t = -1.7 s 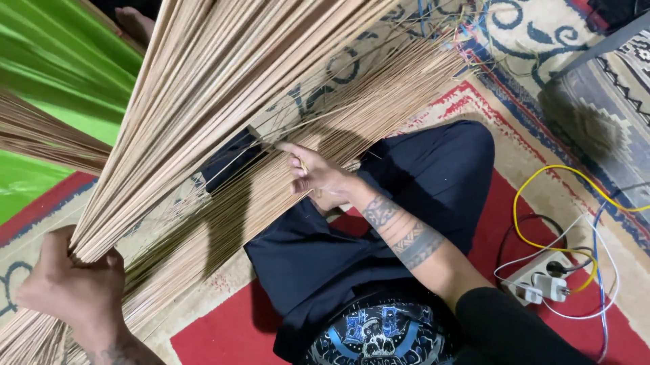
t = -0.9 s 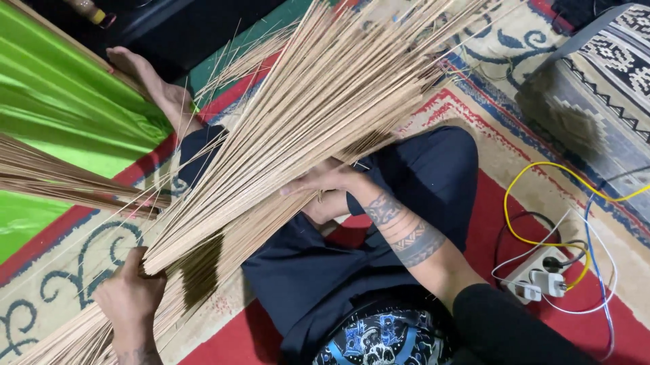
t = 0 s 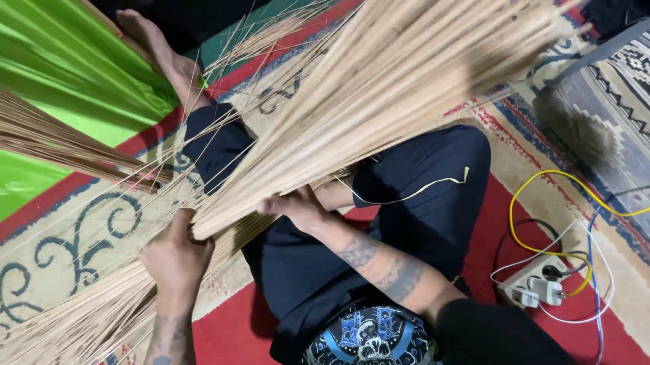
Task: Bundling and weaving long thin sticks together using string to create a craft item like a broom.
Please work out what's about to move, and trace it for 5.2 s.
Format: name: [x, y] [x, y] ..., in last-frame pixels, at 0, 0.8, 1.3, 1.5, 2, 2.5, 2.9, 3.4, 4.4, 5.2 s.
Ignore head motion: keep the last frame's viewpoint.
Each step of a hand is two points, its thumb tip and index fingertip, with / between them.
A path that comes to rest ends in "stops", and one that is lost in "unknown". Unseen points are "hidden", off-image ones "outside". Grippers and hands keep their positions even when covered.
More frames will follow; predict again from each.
bundle of long thin sticks: [229, 203] [226, 199] [234, 188] [239, 194] [217, 216] [226, 211] [221, 218] [215, 216] [215, 215] [196, 227]
left hand: [203, 233]/[190, 214] [166, 239]/[171, 224] [201, 213]/[206, 193] [219, 214]/[220, 197] [258, 215]/[257, 187] [279, 202]/[282, 172] [280, 203]/[282, 178] [275, 204]/[278, 178] [278, 206]/[286, 186] [280, 213]/[288, 197]
right hand: [249, 211]/[271, 173] [381, 63]/[380, 53] [325, 122]/[332, 115] [351, 125]/[347, 117] [363, 134]/[366, 131] [603, 116]/[568, 105] [487, 96]/[466, 85] [459, 131]/[454, 108] [554, 117]/[563, 99] [563, 113]/[535, 80]

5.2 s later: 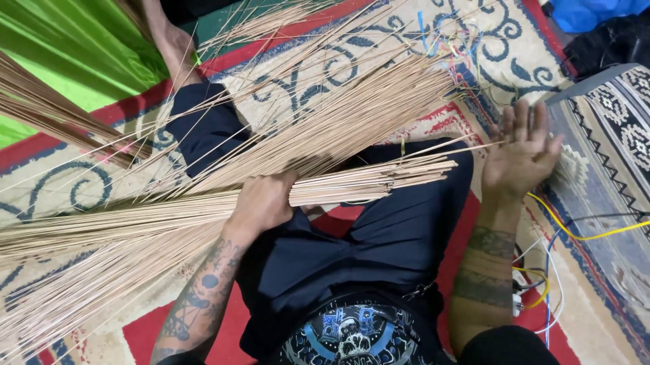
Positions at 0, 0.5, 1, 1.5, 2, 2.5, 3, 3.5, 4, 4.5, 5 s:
bundle of long thin sticks: [193, 210] [196, 208] [175, 209] [155, 240] [344, 14] [285, 19] [120, 80] [12, 76] outside [43, 202] [78, 200]
single long thin stick: hidden hidden hidden hidden hidden hidden outside outside [130, 7] [221, 77] [221, 77]
left hand: [281, 204]/[290, 189] [293, 203]/[298, 190] [302, 200]/[304, 188] [334, 197]/[337, 188] [365, 185]/[323, 137] [351, 151]/[342, 157] [308, 219]/[299, 211] [219, 157]/[214, 162] [203, 169]/[168, 159] [203, 167]/[184, 173] [224, 173]/[216, 179]
right hand: [566, 136]/[542, 102] [429, 148]/[400, 133] [389, 172]/[395, 134] [358, 203]/[362, 191] [372, 198]/[377, 192] [345, 219]/[342, 148] [276, 30]/[272, 54] outside [331, 31]/[339, 16] [405, 125]/[369, 114] [389, 153]/[362, 142]

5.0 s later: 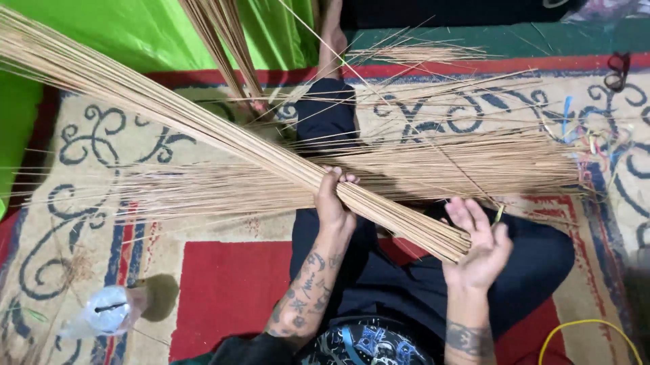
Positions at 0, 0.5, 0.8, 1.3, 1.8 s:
bundle of long thin sticks: [229, 137] [311, 180] [338, 193] [336, 191] [333, 186]
left hand: [338, 168]/[326, 169] [383, 192]/[380, 198] [416, 237]/[409, 229] [402, 232]/[411, 214] [408, 231]/[412, 211]
right hand: [494, 223]/[468, 200] [413, 232]/[440, 210] [459, 224]/[469, 224] [445, 246]/[463, 230] [597, 267]/[565, 218]

